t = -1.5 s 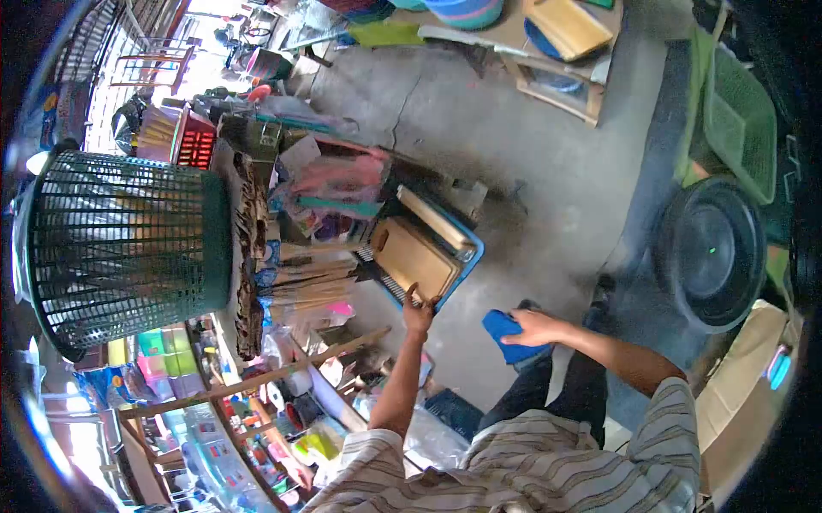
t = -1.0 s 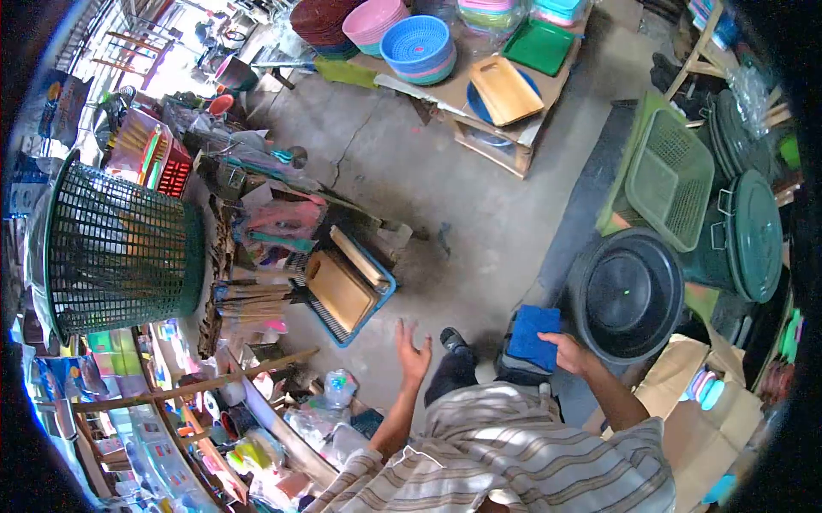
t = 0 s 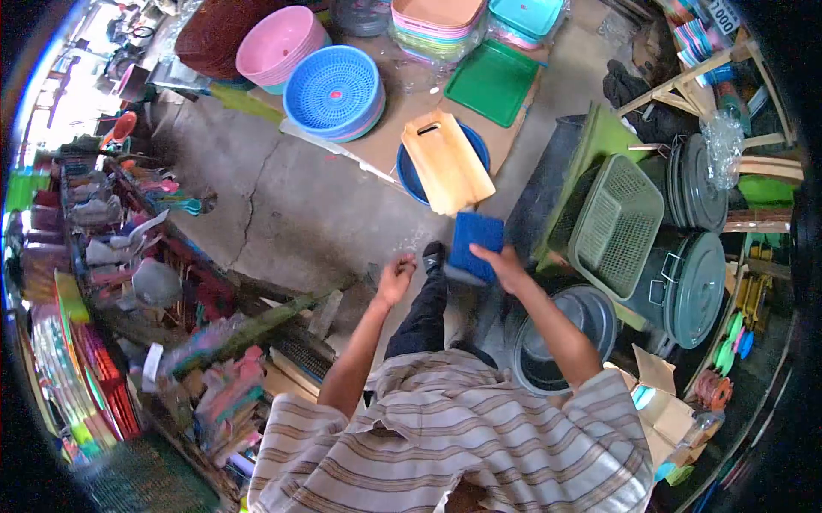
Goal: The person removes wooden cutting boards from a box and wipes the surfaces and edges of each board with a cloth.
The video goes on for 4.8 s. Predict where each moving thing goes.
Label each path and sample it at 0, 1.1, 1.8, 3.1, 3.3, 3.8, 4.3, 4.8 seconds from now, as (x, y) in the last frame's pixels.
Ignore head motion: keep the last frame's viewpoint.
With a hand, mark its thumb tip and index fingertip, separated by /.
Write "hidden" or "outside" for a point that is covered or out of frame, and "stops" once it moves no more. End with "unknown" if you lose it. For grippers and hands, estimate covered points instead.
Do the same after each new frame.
blue cloth: (475, 246) (475, 232) (518, 383) (413, 477) (416, 480) (388, 490) (371, 500) (385, 490)
wooden cutting board with orange grain: (450, 163) (446, 207) (439, 375) (398, 447) (399, 448) (395, 450) (397, 450) (380, 440)
left hand: (413, 265)/(412, 257) (442, 247)/(428, 235) (429, 410)/(433, 394) (372, 487)/(383, 470) (374, 489)/(383, 471) (366, 488)/(383, 476) (367, 490)/(383, 478) (351, 480)/(367, 466)
right hand: (472, 248)/(475, 242) (470, 238)/(478, 228) (517, 388)/(515, 373) (422, 478)/(410, 476) (431, 479)/(414, 480) (400, 490)/(371, 495) (388, 497)/(365, 506) (400, 493)/(374, 491)

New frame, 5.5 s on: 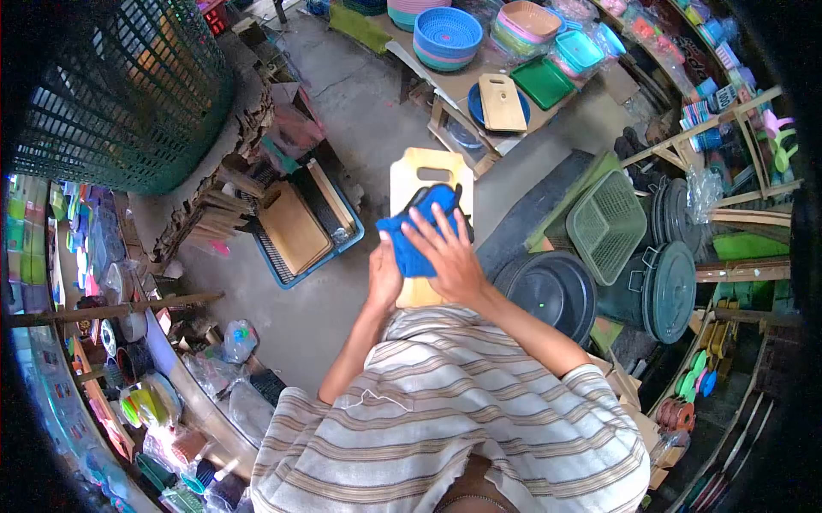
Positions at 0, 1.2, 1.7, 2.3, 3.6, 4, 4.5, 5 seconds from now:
blue cloth: (421, 231) (508, 214) (493, 210) (433, 212) (431, 263) (427, 275) (489, 262) (553, 162)
wooden cutting board with orange grain: (430, 227) (450, 218) (414, 242) (440, 273) (393, 224) (414, 225) (407, 193) (459, 225)
left hand: (381, 232)/(410, 239) (409, 226)/(418, 209) (412, 211)/(436, 199) (425, 202)/(450, 203) (405, 226)/(417, 218) (436, 212)/(461, 217) (379, 179)/(410, 181) (399, 198)/(444, 190)
right hand: (425, 264)/(410, 222) (485, 215)/(480, 215) (487, 210)/(500, 193) (429, 255)/(419, 214) (433, 303)/(416, 265) (437, 305)/(416, 282) (495, 266)/(497, 242) (540, 171)/(550, 139)

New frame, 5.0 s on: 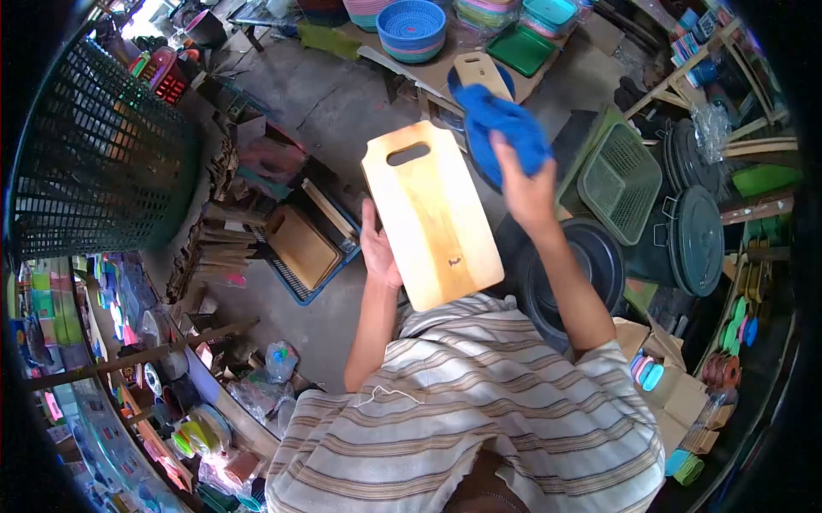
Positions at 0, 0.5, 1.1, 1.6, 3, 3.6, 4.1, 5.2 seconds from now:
blue cloth: (501, 132) (424, 194) (426, 241) (391, 217) (343, 264) (320, 239) (331, 255) (512, 235)
wooden cutting board with orange grain: (433, 217) (434, 249) (426, 226) (434, 246) (307, 245) (300, 226) (299, 237) (300, 243)
left hand: (368, 204)/(409, 186) (380, 218)/(407, 192) (372, 207)/(412, 183) (372, 216)/(405, 193) (291, 265)/(290, 263) (309, 254)/(288, 250) (330, 257)/(318, 247) (367, 269)/(336, 265)
right hand: (488, 145)/(492, 108) (431, 229)/(415, 184) (435, 253)/(420, 209) (404, 248)/(374, 208) (333, 265)/(343, 268) (330, 245)/(332, 231) (346, 260)/(346, 254) (511, 232)/(498, 227)

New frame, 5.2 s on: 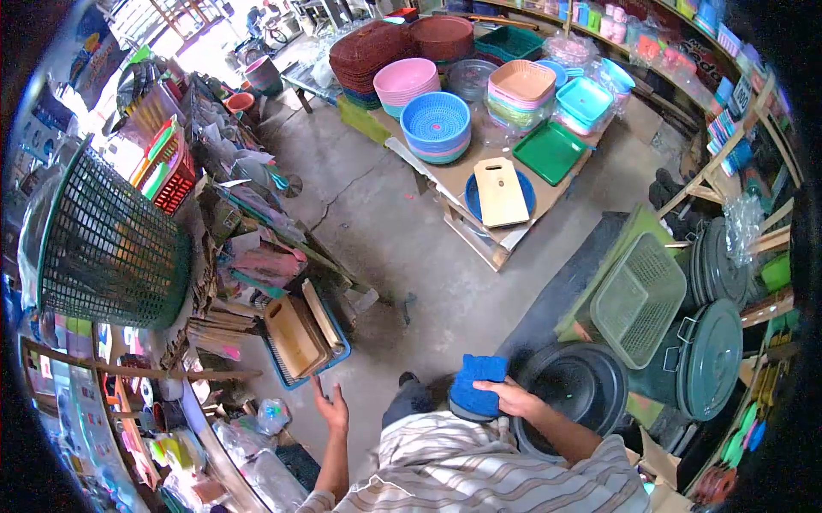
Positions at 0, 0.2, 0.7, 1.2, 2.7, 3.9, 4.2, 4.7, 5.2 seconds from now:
blue cloth: (478, 386) (482, 373) (497, 288) (520, 201) (531, 242) (409, 304) (416, 294) (446, 246) (414, 353)
pale wooden cutting board with round sticker: (501, 192) (501, 192) (501, 192) (498, 189) (502, 306) (440, 345) (440, 340) (427, 315) (390, 295)
left hand: (337, 385)/(311, 374) (344, 391)/(317, 384) (412, 298)/(404, 287) (482, 197)/(478, 197) (514, 292)/(508, 279) (427, 355)/(425, 333) (424, 354)/(423, 332) (380, 315)/(399, 303) (343, 295)/(374, 284)
right hand: (474, 385)/(468, 374) (477, 373)/(474, 361) (495, 283)/(494, 278) (520, 196)/(525, 201) (529, 265)/(538, 227) (405, 317)/(397, 280) (418, 302)/(411, 264) (457, 261)/(460, 215) (415, 391)/(383, 348)

